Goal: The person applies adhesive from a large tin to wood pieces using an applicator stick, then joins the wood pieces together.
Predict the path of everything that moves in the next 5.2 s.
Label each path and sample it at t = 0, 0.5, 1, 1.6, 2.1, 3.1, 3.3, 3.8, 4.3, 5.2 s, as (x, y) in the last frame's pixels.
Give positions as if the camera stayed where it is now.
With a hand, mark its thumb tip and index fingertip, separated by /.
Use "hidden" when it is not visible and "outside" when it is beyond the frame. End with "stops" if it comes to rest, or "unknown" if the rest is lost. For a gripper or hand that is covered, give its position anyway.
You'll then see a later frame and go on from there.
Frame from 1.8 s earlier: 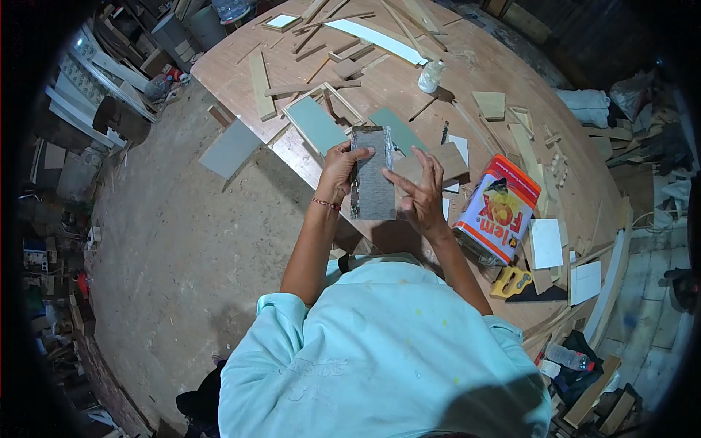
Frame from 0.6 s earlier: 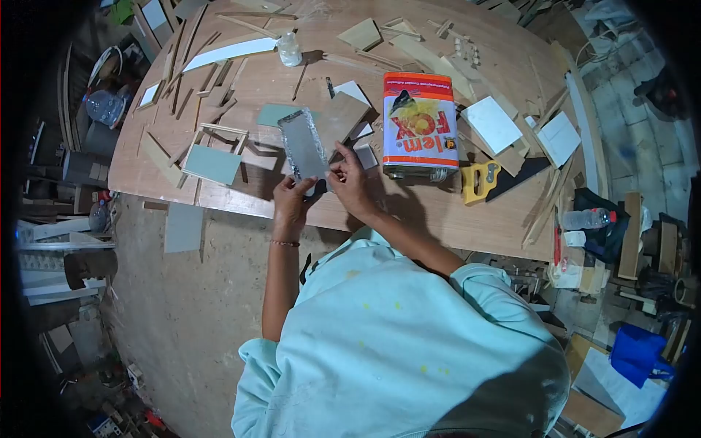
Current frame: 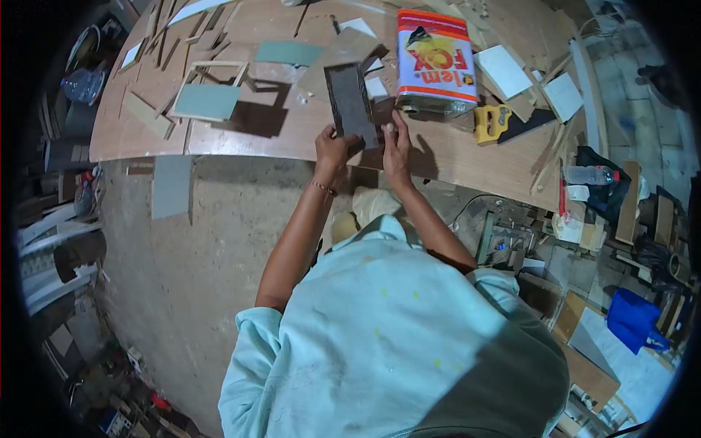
green laminate panel with grey back: (350, 105) (380, 110) (379, 106) (378, 107) (375, 103) (330, 88) (310, 94) (274, 102) (250, 105) (225, 116)
left hand: (356, 136)/(351, 126) (387, 136)/(380, 127) (388, 132)/(381, 123) (387, 133)/(380, 124) (383, 128)/(377, 119) (343, 120)/(332, 108) (324, 127)/(312, 114) (294, 135)/(279, 122) (273, 135)/(258, 125) (255, 140)/(241, 131)
right hand: (388, 126)/(397, 112) (407, 134)/(413, 114) (409, 122)/(408, 119) (413, 110)/(415, 121) (410, 132)/(411, 112) (391, 114)/(368, 100) (372, 112)/(342, 102) (347, 125)/(315, 122) (340, 136)/(313, 141) (316, 122)/(280, 125)

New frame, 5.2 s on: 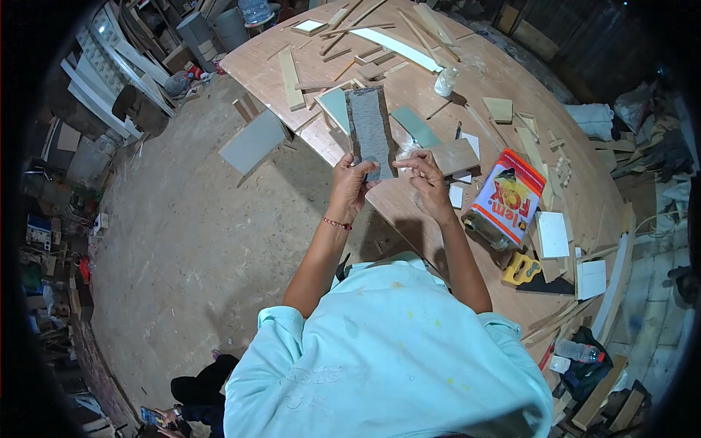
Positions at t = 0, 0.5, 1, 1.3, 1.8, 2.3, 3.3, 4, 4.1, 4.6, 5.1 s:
green laminate panel with grey back: (370, 134) (343, 137) (340, 148) (329, 145) (333, 144) (337, 143) (333, 146) (340, 152) (336, 151) (334, 151) (339, 148)
left hand: (376, 163)/(370, 151) (365, 160)/(358, 157) (365, 162)/(356, 162) (356, 156)/(350, 156) (361, 158)/(351, 158) (365, 157)/(356, 158) (363, 155)/(355, 155) (366, 159)/(368, 162) (366, 160)/(366, 164) (361, 162)/(356, 164) (365, 166)/(359, 164)
right hand: (417, 183)/(397, 167) (407, 190)/(389, 163) (404, 186)/(382, 151) (407, 191)/(385, 158) (409, 182)/(383, 152) (406, 182)/(384, 152) (390, 199)/(368, 176) (404, 186)/(384, 159) (401, 190)/(384, 162) (391, 203)/(368, 178) (412, 183)/(390, 152)

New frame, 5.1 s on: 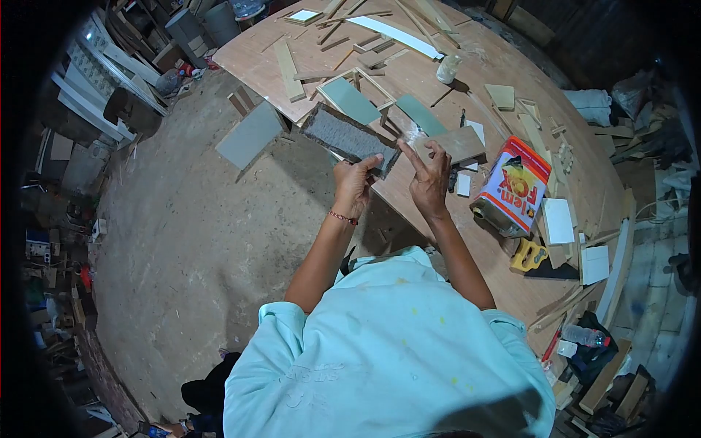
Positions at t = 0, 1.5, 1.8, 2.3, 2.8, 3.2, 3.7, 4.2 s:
right hand: (425, 174)/(403, 143) (404, 190)/(384, 159) (400, 189)/(378, 162) (399, 198)/(386, 164) (403, 199)/(384, 167) (401, 197)/(389, 163) (413, 181)/(392, 152) (406, 182)/(381, 158)

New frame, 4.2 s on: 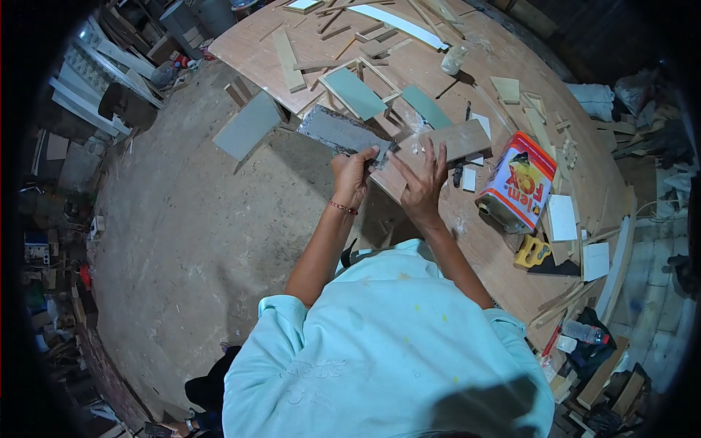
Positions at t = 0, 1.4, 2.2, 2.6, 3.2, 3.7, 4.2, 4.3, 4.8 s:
green laminate panel with grey back: (346, 135) (347, 133) (375, 143) (371, 143) (377, 144) (366, 138) (364, 135) (366, 132) (382, 133)
left hand: (374, 147)/(368, 146) (374, 157)/(365, 158) (376, 167)/(374, 162) (370, 169)/(369, 163) (371, 172)/(373, 164) (362, 168)/(365, 160) (364, 160)/(364, 156) (362, 158)/(362, 154) (362, 156)/(353, 136)
right hand: (415, 180)/(390, 155) (424, 163)/(389, 137) (424, 163)/(386, 147) (420, 171)/(384, 155) (431, 137)/(398, 116) (411, 121)/(381, 103) (401, 170)/(376, 158) (399, 178)/(373, 169) (413, 156)/(382, 130)

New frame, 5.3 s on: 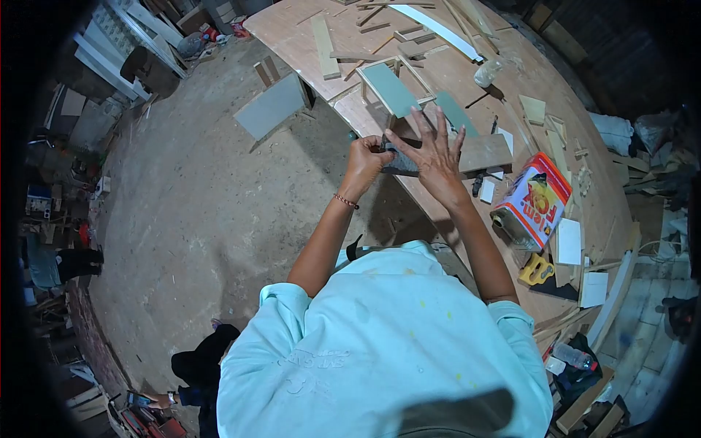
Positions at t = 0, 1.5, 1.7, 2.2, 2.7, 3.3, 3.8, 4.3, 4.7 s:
green laminate panel with grey back: (422, 159) (427, 92) (427, 93) (431, 82) (427, 85) (421, 81) (407, 78) stops
green laminate panel: (390, 90) (390, 90) (389, 92) (393, 104) (395, 105) (396, 68) stops
left hand: (395, 154)/(392, 150) (419, 101)/(413, 82) (379, 66)/(378, 58) (387, 61)/(393, 58) (384, 69)/(390, 70) (367, 48)/(366, 41) (392, 56)/(392, 55) (387, 61)/(388, 59) (389, 58)/(393, 55)
right hand: (429, 157)/(389, 136) (454, 115)/(463, 104) (455, 113)/(462, 102) (452, 100)/(462, 94) (447, 96)/(457, 94) (448, 96)/(451, 86) (435, 95)/(447, 87) (421, 93)/(446, 99) (428, 94)/(447, 97)

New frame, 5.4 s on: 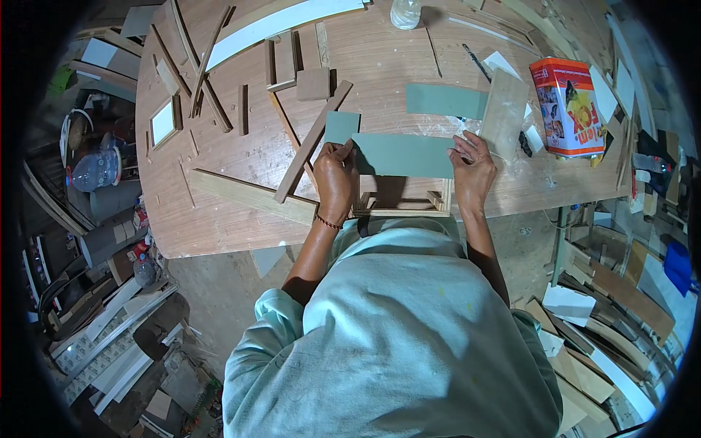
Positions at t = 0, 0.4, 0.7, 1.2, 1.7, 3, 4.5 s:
left hand: (351, 153)/(352, 142) (351, 154)/(348, 142) (352, 154)/(351, 130) (349, 152)/(351, 135) (352, 152)/(351, 134) (360, 153)/(358, 127) (355, 155)/(349, 143)
right hand: (451, 153)/(464, 134) (450, 152)/(465, 133) (450, 152)/(464, 133) (450, 152)/(463, 132) (450, 149)/(463, 128) (435, 144)/(443, 106) (363, 137)/(379, 96)

